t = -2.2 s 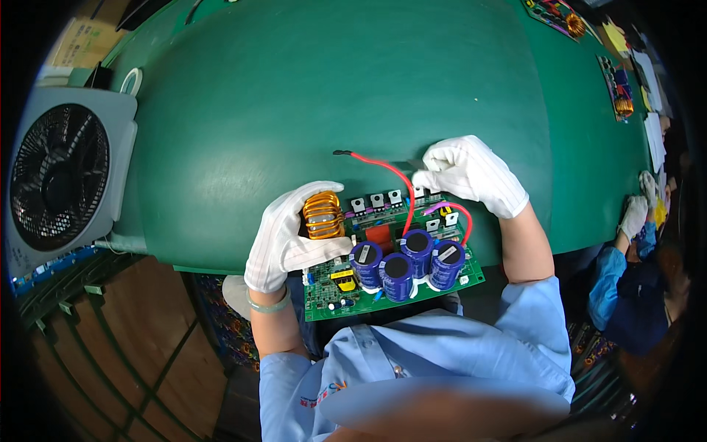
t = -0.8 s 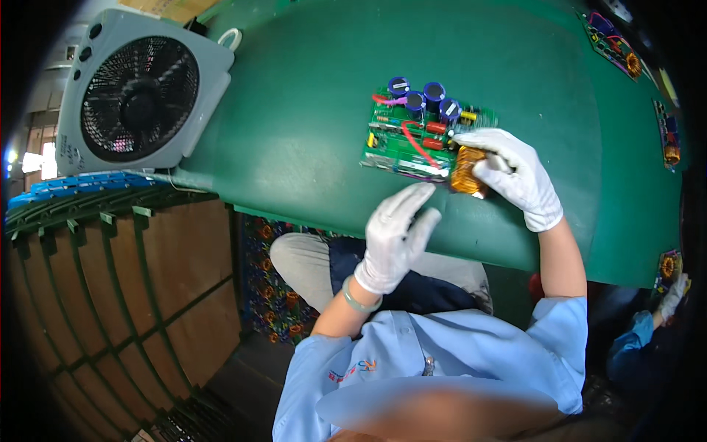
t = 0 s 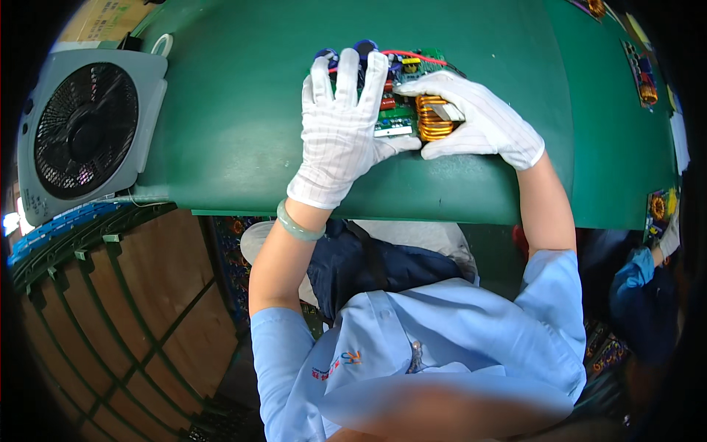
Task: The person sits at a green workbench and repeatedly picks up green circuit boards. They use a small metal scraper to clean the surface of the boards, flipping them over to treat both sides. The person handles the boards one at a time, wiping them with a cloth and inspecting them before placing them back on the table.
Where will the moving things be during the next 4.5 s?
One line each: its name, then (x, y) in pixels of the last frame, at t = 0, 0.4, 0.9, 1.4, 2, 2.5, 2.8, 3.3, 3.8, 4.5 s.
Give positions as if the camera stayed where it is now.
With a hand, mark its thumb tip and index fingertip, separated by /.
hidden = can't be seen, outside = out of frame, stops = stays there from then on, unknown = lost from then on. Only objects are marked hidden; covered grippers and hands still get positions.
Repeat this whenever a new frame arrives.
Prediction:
green circuit board with blue capacitors and copper coil: (392, 102) (398, 101) (376, 103) (395, 100) (396, 98) (397, 98) (395, 99) (396, 101) (398, 95) (393, 96)
small metal scraper with taped handle: (447, 112) (451, 105) (458, 97) (485, 86) (485, 82) (486, 80) (486, 83) (488, 82) hidden hidden
left hand: (410, 141)/(382, 56) (386, 88)/(370, 47) (364, 148)/(349, 109) (375, 140)/(352, 72) (369, 123)/(358, 72) (373, 118)/(363, 72) (349, 106)/(352, 72) (365, 147)/(350, 75) (351, 113)/(348, 72) (285, 95)/(327, 87)
right hand: (429, 153)/(409, 92) (428, 147)/(406, 83) (431, 138)/(420, 71) (448, 125)/(425, 68) (450, 125)/(430, 77) (454, 118)/(432, 71) (453, 123)/(428, 75) (460, 125)/(432, 77) (457, 103)/(427, 66) (460, 96)/(429, 59)

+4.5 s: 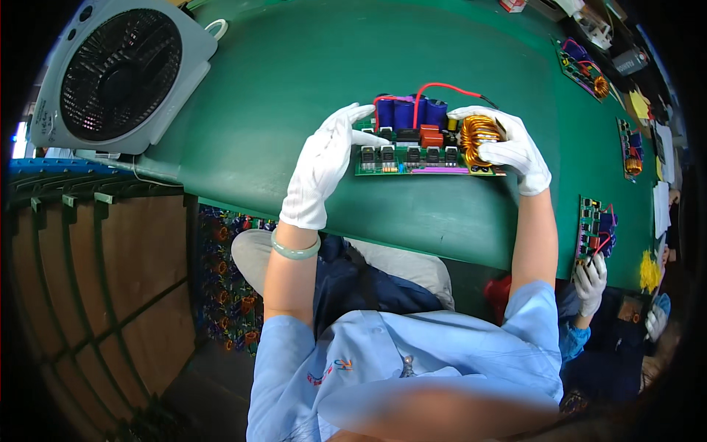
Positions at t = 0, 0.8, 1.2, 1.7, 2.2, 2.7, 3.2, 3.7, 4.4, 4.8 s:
green circuit board with blue capacitors and copper coil: (426, 140) (427, 142) (426, 143) (426, 143) (422, 146) (374, 142) (369, 145) (360, 153) (390, 220) (390, 220)
small metal scraper with taped handle: hidden hidden hidden hidden hidden (413, 201) (438, 159) (458, 125) (427, 181) (424, 161)
left hand: (344, 113)/(371, 119) (340, 117)/(386, 143) (345, 121)/(374, 118) (341, 124)/(375, 121) (334, 129)/(381, 145) (382, 203)/(374, 169) (329, 179)/(330, 138) (328, 162)/(312, 125) (351, 197)/(357, 155) (349, 198)/(355, 158)
right hand: (479, 150)/(458, 117) (479, 153)/(458, 117) (478, 154)/(458, 119) (478, 157)/(458, 120) (473, 158)/(456, 118) (392, 207)/(387, 158) (474, 122)/(461, 109) (436, 129)/(435, 122) (439, 184)/(440, 179) (431, 175)/(447, 173)

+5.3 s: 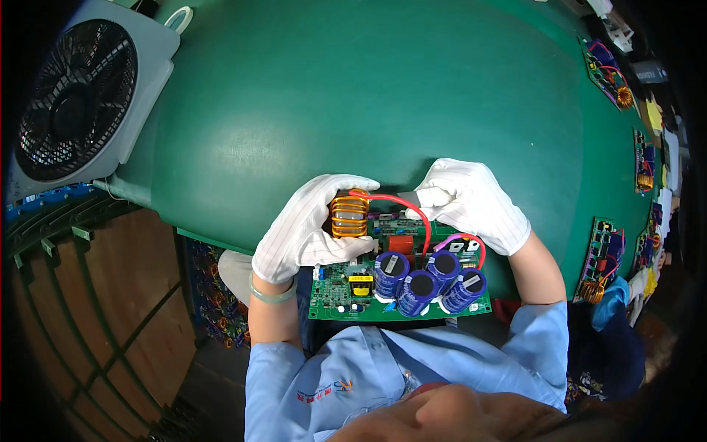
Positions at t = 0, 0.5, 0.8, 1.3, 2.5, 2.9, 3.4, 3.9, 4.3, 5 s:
small metal scraper with taped handle: (418, 198) (419, 194) (387, 189) (382, 189) (396, 206) (399, 199) (394, 179) (412, 164) (425, 182) (402, 177)
right hand: (421, 216)/(427, 203) (426, 204)/(427, 203) (391, 211)/(410, 195) (392, 208)/(406, 193) (411, 214)/(415, 206) (404, 202)/(416, 203) (388, 197)/(416, 188) (401, 186)/(434, 179) (420, 198)/(449, 189) (403, 191)/(433, 183)

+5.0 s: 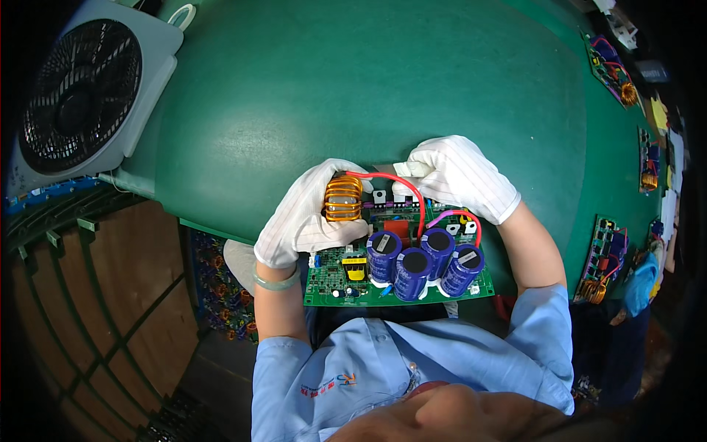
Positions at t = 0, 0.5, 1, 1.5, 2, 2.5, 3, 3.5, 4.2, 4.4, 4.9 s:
green circuit board with blue capacitors and copper coil: (395, 245) (394, 246) (387, 240) (384, 234) (386, 230) (388, 229) (407, 217) (408, 224) (384, 151) stops
small metal scraper with taped handle: (400, 169) (436, 165) (425, 158) (430, 167) (431, 166) (452, 183) (534, 105) (525, 103) (527, 136) (526, 135) (522, 133)
left hand: (366, 229)/(358, 182) (353, 224)/(352, 180) (349, 222)/(335, 175) (350, 208)/(338, 158) (357, 204)/(344, 160) (351, 209)/(353, 163) (341, 196)/(347, 177) (377, 230)/(397, 208) (338, 185)/(347, 163) (336, 194)/(347, 166) (320, 173)/(345, 158)
right hand: (401, 182)/(432, 175) (436, 187)/(468, 182) (431, 182)/(454, 175) (433, 212)/(442, 197) (435, 206)/(440, 196) (447, 223)/(447, 205) (499, 110)/(485, 101) (492, 114)/(484, 102) (493, 138)/(473, 128) (492, 137)/(473, 127) (490, 143)/(472, 129)

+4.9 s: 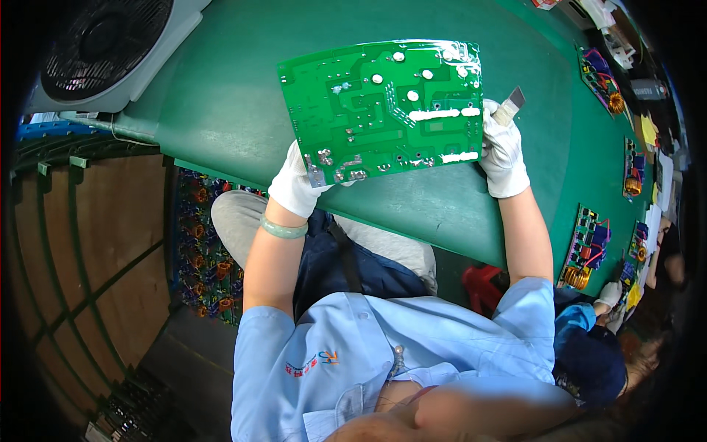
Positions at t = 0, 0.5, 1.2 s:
green circuit board with blue capacitors and copper coil: (384, 110) (378, 111) (343, 92)
left hand: (322, 123)/(346, 114) (311, 128)/(335, 118) (331, 147)/(329, 112)
right hand: (480, 111)/(465, 102) (477, 114)/(463, 102) (470, 125)/(466, 95)

